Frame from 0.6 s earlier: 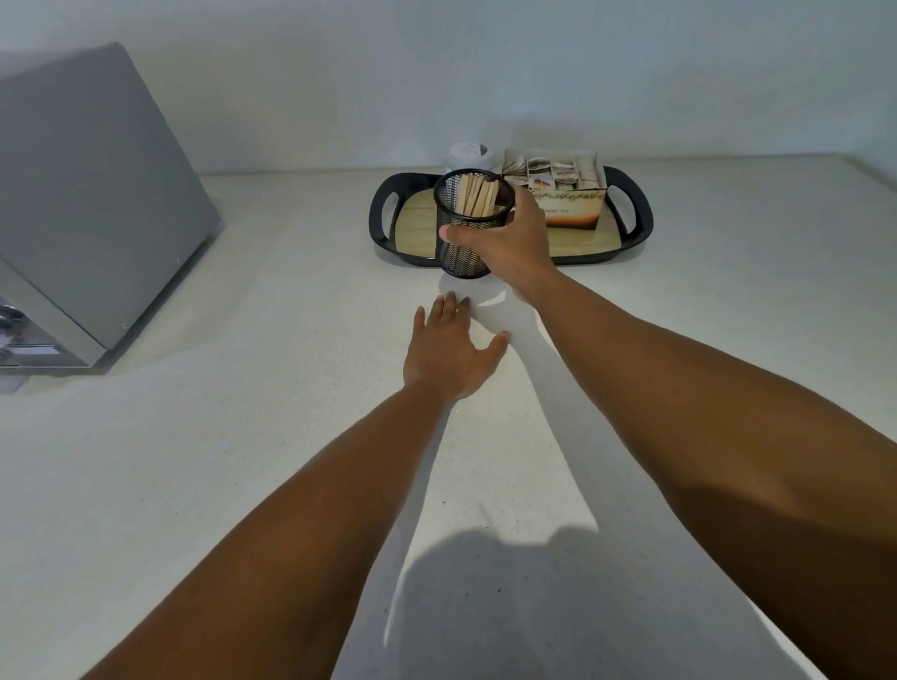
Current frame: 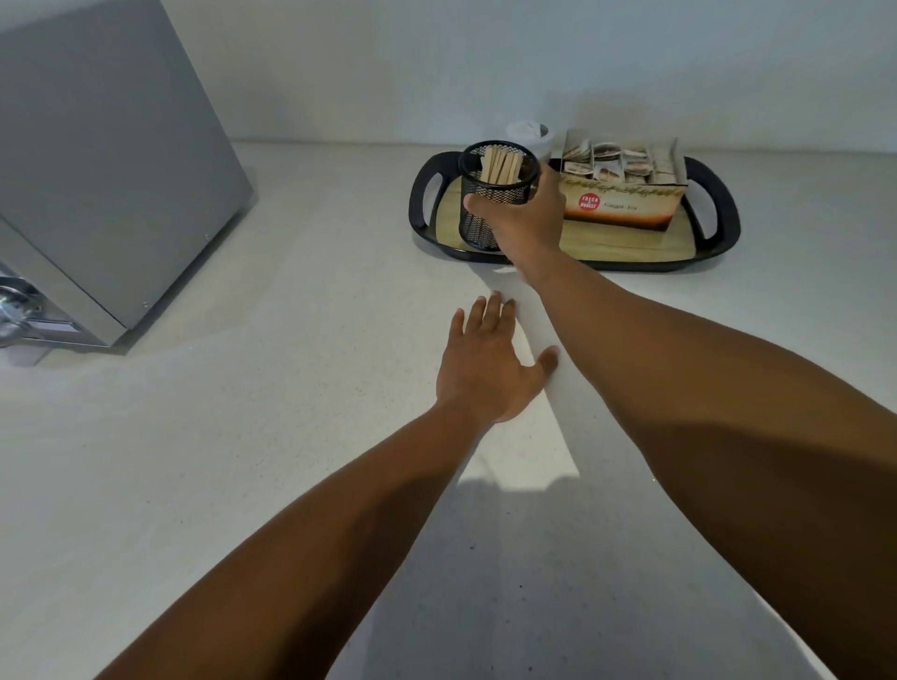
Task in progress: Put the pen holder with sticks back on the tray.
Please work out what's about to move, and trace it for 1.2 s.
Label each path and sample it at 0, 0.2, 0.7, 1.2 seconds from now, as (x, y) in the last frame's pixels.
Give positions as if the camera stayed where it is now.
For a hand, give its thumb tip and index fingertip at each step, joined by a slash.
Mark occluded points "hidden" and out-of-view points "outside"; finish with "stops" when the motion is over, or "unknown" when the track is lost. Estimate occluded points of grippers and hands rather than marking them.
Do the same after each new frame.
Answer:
black mesh pen holder with wooden sticks: (496, 195) (492, 193) (481, 204) (481, 206)
right hand: (464, 194)/(518, 167) (464, 196)/(515, 163) (453, 208)/(499, 178) (510, 210)/(549, 188)

